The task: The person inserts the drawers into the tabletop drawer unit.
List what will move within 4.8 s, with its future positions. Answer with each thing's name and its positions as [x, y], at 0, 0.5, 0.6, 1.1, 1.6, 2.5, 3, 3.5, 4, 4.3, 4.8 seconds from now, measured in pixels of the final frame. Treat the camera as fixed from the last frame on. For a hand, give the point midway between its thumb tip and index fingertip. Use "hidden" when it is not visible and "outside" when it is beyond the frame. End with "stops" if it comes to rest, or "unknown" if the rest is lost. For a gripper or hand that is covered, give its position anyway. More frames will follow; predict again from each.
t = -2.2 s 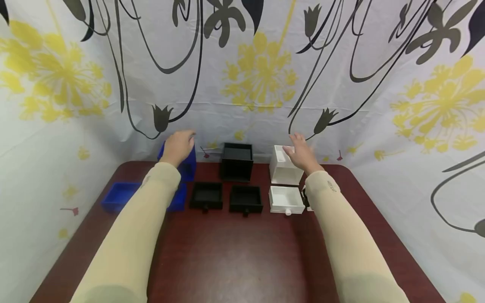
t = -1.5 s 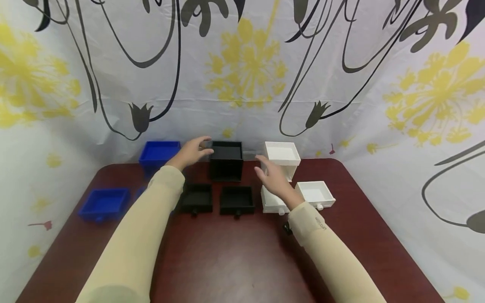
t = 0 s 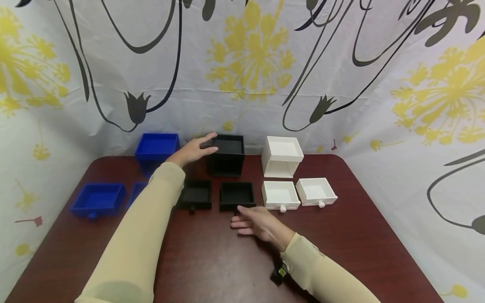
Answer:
black drawer with knob: [237, 195] [237, 195] [237, 195] [232, 190] [229, 185] [228, 180] stops
right hand: [241, 210] [240, 209] [239, 209] [236, 202] [233, 196] [231, 190] [231, 189] stops

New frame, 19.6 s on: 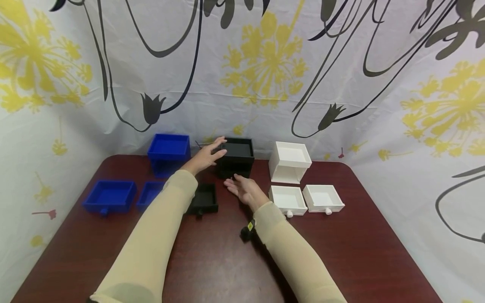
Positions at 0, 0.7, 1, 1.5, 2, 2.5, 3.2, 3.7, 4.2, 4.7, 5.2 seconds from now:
black drawer with knob: [202, 199] [202, 199] [202, 199] [202, 199] [201, 198] [205, 203] [219, 205] [235, 188] [236, 179] stops
right hand: [237, 175] [238, 193] [223, 216] [203, 215] [202, 211] [209, 216] [223, 217] [238, 201] [239, 189] stops

